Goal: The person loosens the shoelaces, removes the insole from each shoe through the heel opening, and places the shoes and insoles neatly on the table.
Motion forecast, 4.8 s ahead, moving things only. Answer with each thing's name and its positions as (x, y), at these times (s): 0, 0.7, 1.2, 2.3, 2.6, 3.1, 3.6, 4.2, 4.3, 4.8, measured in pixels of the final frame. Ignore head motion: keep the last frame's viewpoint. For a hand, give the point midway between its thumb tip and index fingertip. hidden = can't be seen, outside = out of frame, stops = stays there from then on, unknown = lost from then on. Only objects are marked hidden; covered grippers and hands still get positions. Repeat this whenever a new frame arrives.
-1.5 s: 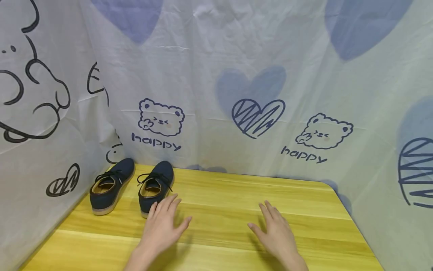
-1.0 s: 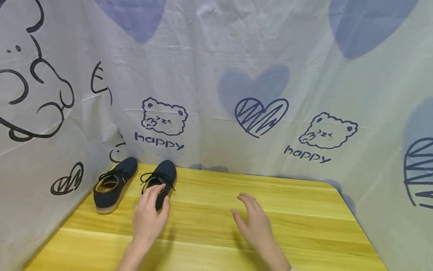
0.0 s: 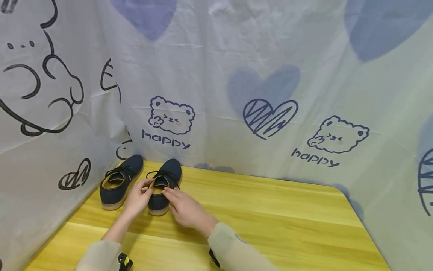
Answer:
navy blue shoe: (165, 186) (169, 189) (184, 196) (214, 215) (223, 224) (231, 227) stops
black shoelace: (163, 175) (167, 179) (183, 187) (214, 208) (221, 216) (227, 220) stops
left hand: (155, 182) (161, 187) (178, 197) (211, 218) (205, 211) (217, 219) stops
right hand: (168, 195) (170, 199) (191, 207) (233, 218) (243, 221) (250, 221) (234, 204) (227, 210) stops

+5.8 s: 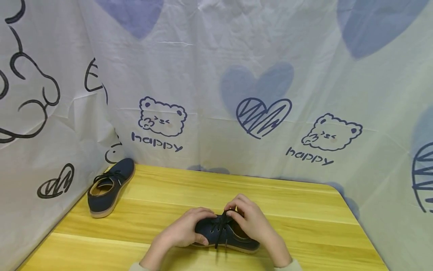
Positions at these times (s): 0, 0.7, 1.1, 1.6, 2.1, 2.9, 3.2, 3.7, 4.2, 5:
black shoelace: (224, 219) (225, 217) (226, 215) (226, 216) (228, 215) (229, 213) (229, 213) (230, 213) stops
right hand: (224, 207) (228, 202) (230, 200) (231, 200) (235, 197) (239, 194) (241, 194) (244, 192) (246, 192) (252, 190)

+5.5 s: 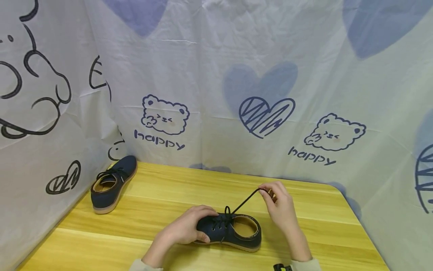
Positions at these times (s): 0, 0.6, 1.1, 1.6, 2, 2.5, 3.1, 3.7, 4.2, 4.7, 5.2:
black shoelace: (236, 209) (241, 204) (244, 208) (244, 211) (234, 216) (234, 216) (225, 218) stops
right hand: (257, 187) (267, 183) (274, 185) (270, 199) (264, 193) (240, 200) (225, 214) (223, 215) (223, 213) (227, 207) (225, 206)

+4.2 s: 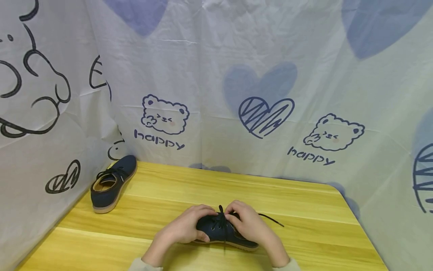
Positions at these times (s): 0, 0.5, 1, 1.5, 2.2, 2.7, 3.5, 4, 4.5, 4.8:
right hand: (223, 212) (227, 207) (224, 206) (220, 212) (224, 205) (229, 204) (219, 213) (221, 212) (226, 208) (232, 203)

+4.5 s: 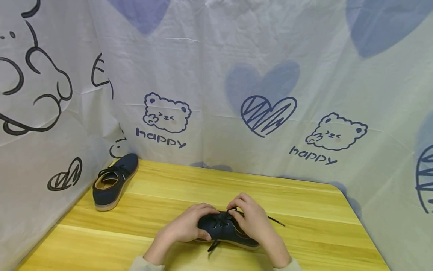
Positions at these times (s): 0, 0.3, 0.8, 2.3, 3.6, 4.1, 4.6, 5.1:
right hand: (227, 207) (233, 202) (239, 203) (225, 208) (235, 200) (239, 200) (233, 198) (223, 211)

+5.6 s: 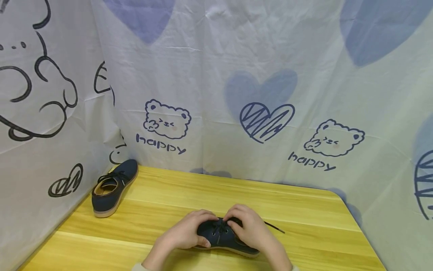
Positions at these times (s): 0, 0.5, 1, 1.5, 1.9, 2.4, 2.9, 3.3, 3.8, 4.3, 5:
navy blue shoe: (227, 236) (227, 236) (227, 236) (227, 235) (227, 235) (227, 235) (227, 235) (228, 233) (230, 226) (228, 226) (223, 225)
black shoelace: (223, 224) (228, 218) (241, 220) (244, 221) (233, 222) (233, 222) (233, 222) (229, 222) (238, 214) (237, 216) (230, 210)
right hand: (224, 218) (229, 208) (244, 199) (254, 205) (248, 201) (235, 214) (236, 216) (239, 217) (244, 219) (238, 225) (227, 221)

